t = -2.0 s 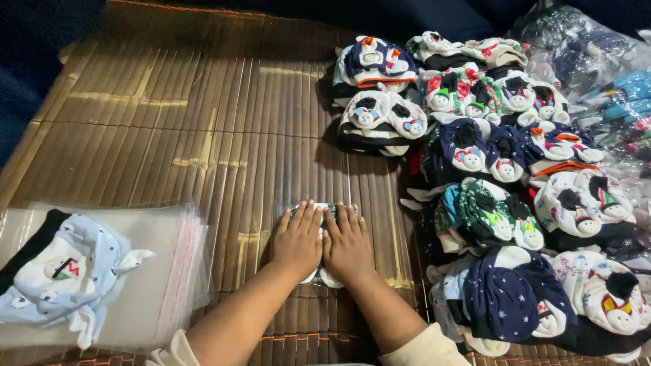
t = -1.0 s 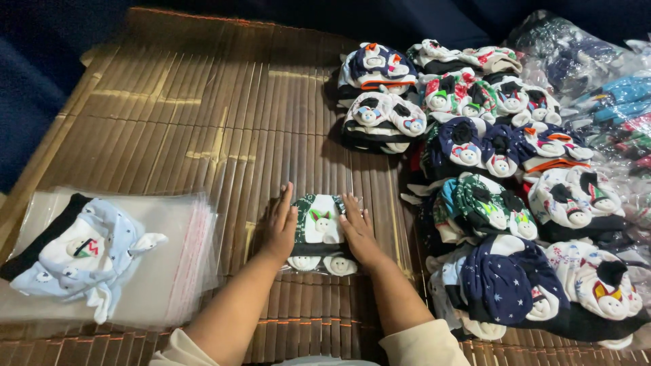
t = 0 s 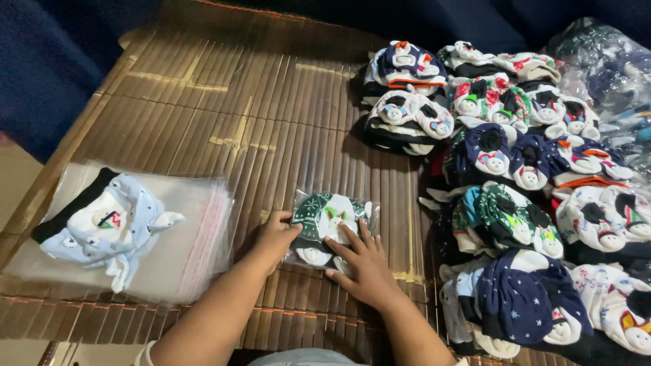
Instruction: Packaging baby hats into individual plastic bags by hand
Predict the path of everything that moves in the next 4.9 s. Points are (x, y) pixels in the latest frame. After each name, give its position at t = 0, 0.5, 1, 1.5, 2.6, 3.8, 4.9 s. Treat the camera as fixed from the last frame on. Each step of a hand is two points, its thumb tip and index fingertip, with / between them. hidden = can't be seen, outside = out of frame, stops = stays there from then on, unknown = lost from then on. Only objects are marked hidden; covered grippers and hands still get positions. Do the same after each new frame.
bagged green patterned baby hat set: (331, 229) (263, 151) (170, 126) (178, 123) stops
pink-white baby hat with ears: (408, 124) (408, 124) (408, 124) (408, 124) (416, 112) (341, 222) (332, 223)
pink-white baby bootie: (392, 109) (392, 109) (392, 109) (392, 109) (406, 99) (321, 221) (278, 201)
pink-white baby bootie: (433, 119) (433, 119) (433, 119) (433, 119) (438, 108) (364, 229) (394, 222)
left hand: (298, 228)/(292, 216) (225, 148)/(224, 129) (126, 118)/(122, 106) (271, 140)/(265, 126) (392, 110)/(383, 104) (308, 240)/(307, 209) (277, 229)/(285, 212)
right hand: (327, 274)/(326, 239) (327, 272)/(332, 234) (327, 273)/(332, 238) (346, 236)/(351, 219) (437, 122)/(446, 126) (359, 247)/(382, 220) (384, 247)/(386, 217)

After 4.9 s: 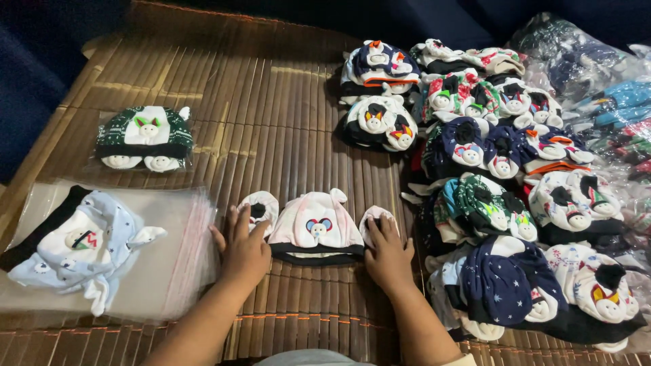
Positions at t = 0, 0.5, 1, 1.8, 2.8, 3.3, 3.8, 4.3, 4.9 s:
left hand: (260, 239)/(267, 221) (283, 205)/(282, 200) (292, 200)/(290, 196) (281, 183)/(287, 177) (314, 221)/(313, 194) (315, 234)/(315, 198) (319, 269)/(322, 235) (318, 273)/(322, 245) (308, 255)/(312, 241)
right hand: (370, 248)/(370, 217) (333, 264)/(325, 240) (331, 263)/(325, 245) (335, 269)/(320, 242) (345, 255)/(344, 248) (342, 268)/(346, 264) (331, 237)/(336, 217) (323, 220)/(330, 195) (374, 266)/(367, 232)

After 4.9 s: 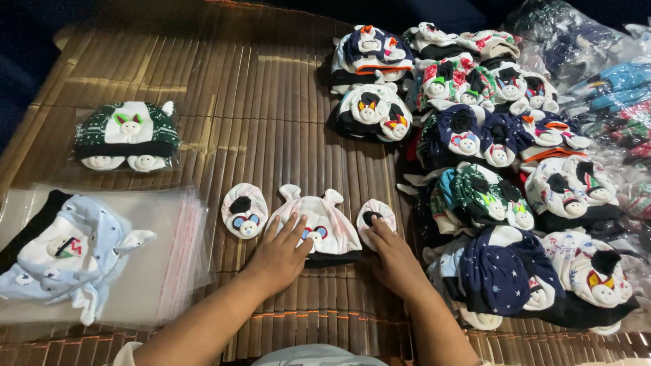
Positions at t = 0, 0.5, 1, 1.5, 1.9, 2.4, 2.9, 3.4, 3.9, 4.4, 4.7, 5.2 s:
pink-white baby hat with ears: (315, 228) (314, 225) (318, 221) (317, 219) (320, 218) (318, 220) (325, 220) (317, 220) (306, 221) (319, 211) stops
pink-white baby bootie: (244, 210) (244, 210) (244, 210) (244, 210) (244, 210) (244, 210) (244, 210) (238, 202) (312, 202) (308, 238) (299, 239) (295, 250)
pink-white baby bootie: (375, 221) (375, 216) (310, 250) (339, 248) (336, 252) (333, 258) stops
left hand: (304, 254)/(308, 239) (308, 229)/(309, 218) (306, 215)/(309, 200) (313, 233)/(320, 212) (310, 251)/(320, 230) (298, 257)/(317, 241) (297, 251)/(303, 247) (294, 250)/(292, 243) (301, 251)/(305, 231) (294, 229)/(295, 221) (290, 216)/(293, 209) (294, 228)/(299, 210)
right hand: (373, 261)/(364, 228) (385, 239)/(386, 215) (313, 278)/(305, 251) (326, 262)/(334, 235) (339, 268)/(338, 239) (348, 256)/(343, 241) (269, 230)/(270, 207) (249, 230)/(240, 203) (339, 205)/(332, 190) (321, 267)/(313, 237) (301, 266)/(294, 239) (291, 270)/(293, 240)

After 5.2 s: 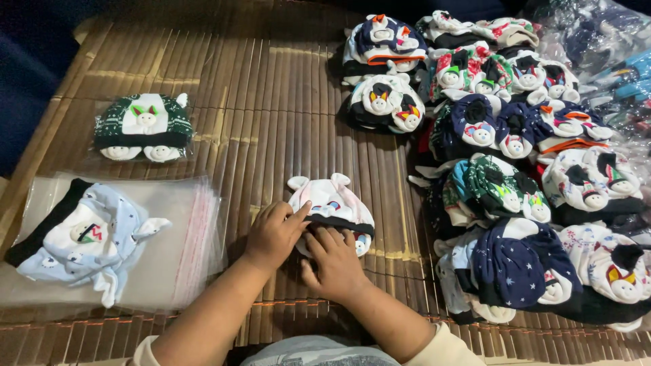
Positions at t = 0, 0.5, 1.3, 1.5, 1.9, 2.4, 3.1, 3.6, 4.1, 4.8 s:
left hand: (306, 221)/(311, 204) (307, 225)/(315, 212) (292, 241)/(285, 221) (284, 238)/(288, 217) (283, 237)/(299, 223) (290, 239)/(296, 244) (284, 233)/(290, 235) (308, 222)/(310, 211) (323, 221)/(319, 189) (298, 214)/(278, 211)
right hand: (303, 263)/(305, 233) (295, 258)/(306, 247) (367, 239)/(365, 228) (372, 236)/(369, 227) (367, 239)/(363, 238) (366, 246)/(364, 242) (364, 244)/(363, 240) (356, 231)/(356, 224) (330, 219)/(330, 194) (356, 219)/(377, 207)

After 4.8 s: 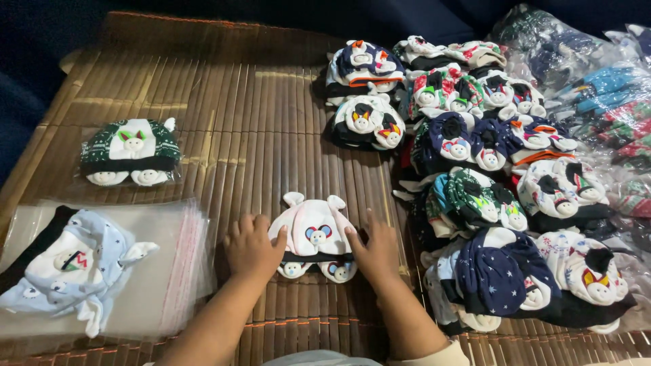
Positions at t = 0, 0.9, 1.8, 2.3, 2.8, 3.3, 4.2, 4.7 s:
pink-white baby hat with ears: (315, 231) (317, 228) (326, 228) (323, 229) (323, 229) (323, 229) (345, 237) (352, 237)
pink-white baby bootie: (293, 268) (293, 269) (296, 272) (298, 273) (298, 273) (298, 273) (344, 278) (354, 277)
pink-white baby bootie: (339, 270) (338, 270) (359, 260) (359, 260) (359, 260) (359, 260) (380, 261) hidden
clear plastic bag: hidden hidden (131, 259) (133, 269) (169, 264) (239, 256) (256, 247) (253, 241)
left hand: (287, 229)/(267, 227) (293, 235)/(275, 227) (156, 269)/(152, 259) (162, 269)/(147, 254) (165, 267)/(144, 239) (246, 259)/(225, 228) (258, 259)/(260, 228) (321, 269)/(337, 249)
right hand: (345, 232)/(365, 219) (342, 241)/(360, 230) (261, 249)/(262, 230) (157, 258)/(149, 245) (218, 236)/(213, 240) (310, 258)/(302, 238) (377, 232)/(386, 221) (367, 239)/(389, 226)

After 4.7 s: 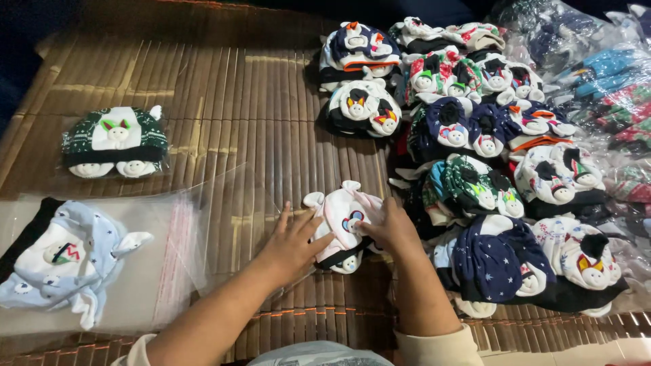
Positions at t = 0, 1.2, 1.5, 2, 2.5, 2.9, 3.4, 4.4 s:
pink-white baby hat with ears: (346, 224) (333, 220) (333, 220) (357, 215) (338, 260) (340, 255) (339, 253) (329, 238)
clear plastic bag: (244, 229) (246, 233) (245, 233) (248, 215) (266, 201) (278, 201) (276, 202) (278, 197)
left hand: (314, 255)/(330, 235) (300, 277)/(295, 253) (260, 312)/(257, 279) (268, 259)/(268, 248) (292, 239)/(294, 234) (296, 240)/(297, 236) (315, 257)/(308, 229) (301, 233)/(302, 220)
right hand: (360, 225)/(383, 211) (341, 257)/(335, 224) (343, 258)/(336, 223) (374, 254)/(377, 214) (372, 289)/(355, 248) (368, 282)/(355, 239) (363, 278)/(359, 244) (342, 268)/(352, 236)

